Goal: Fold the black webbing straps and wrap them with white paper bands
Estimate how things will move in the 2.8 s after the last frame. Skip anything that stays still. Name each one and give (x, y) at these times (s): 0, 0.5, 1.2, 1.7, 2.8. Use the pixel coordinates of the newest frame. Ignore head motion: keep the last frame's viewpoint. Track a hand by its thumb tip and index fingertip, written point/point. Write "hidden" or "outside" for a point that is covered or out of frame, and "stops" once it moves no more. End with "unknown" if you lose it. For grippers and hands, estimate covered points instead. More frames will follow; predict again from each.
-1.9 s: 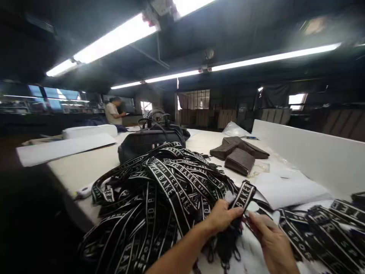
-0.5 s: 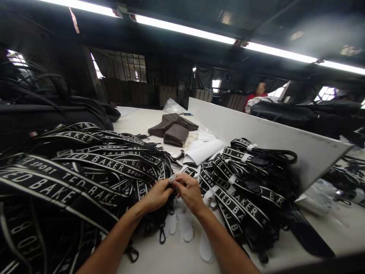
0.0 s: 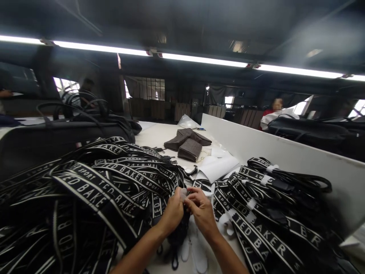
white paper band: (184, 195) (187, 197) (188, 197) (191, 198) (186, 197)
left hand: (183, 198)/(185, 197) (186, 195)/(185, 205) (186, 195)/(190, 201) (188, 196)/(190, 206) (188, 195)/(188, 199)

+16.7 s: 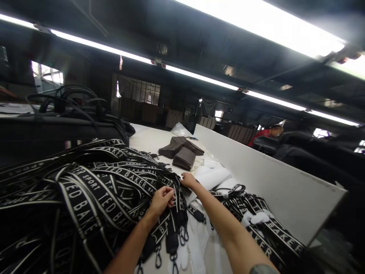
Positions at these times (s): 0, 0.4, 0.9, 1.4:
black lettered webbing strap: (176, 178) (179, 153) (211, 155) outside
left hand: (178, 190)/(174, 193) (177, 191)/(175, 193) (179, 195)/(178, 181) (171, 180)/(169, 183)
right hand: (180, 180)/(181, 177) (198, 154)/(196, 150) (263, 157)/(260, 141) outside/(194, 245)

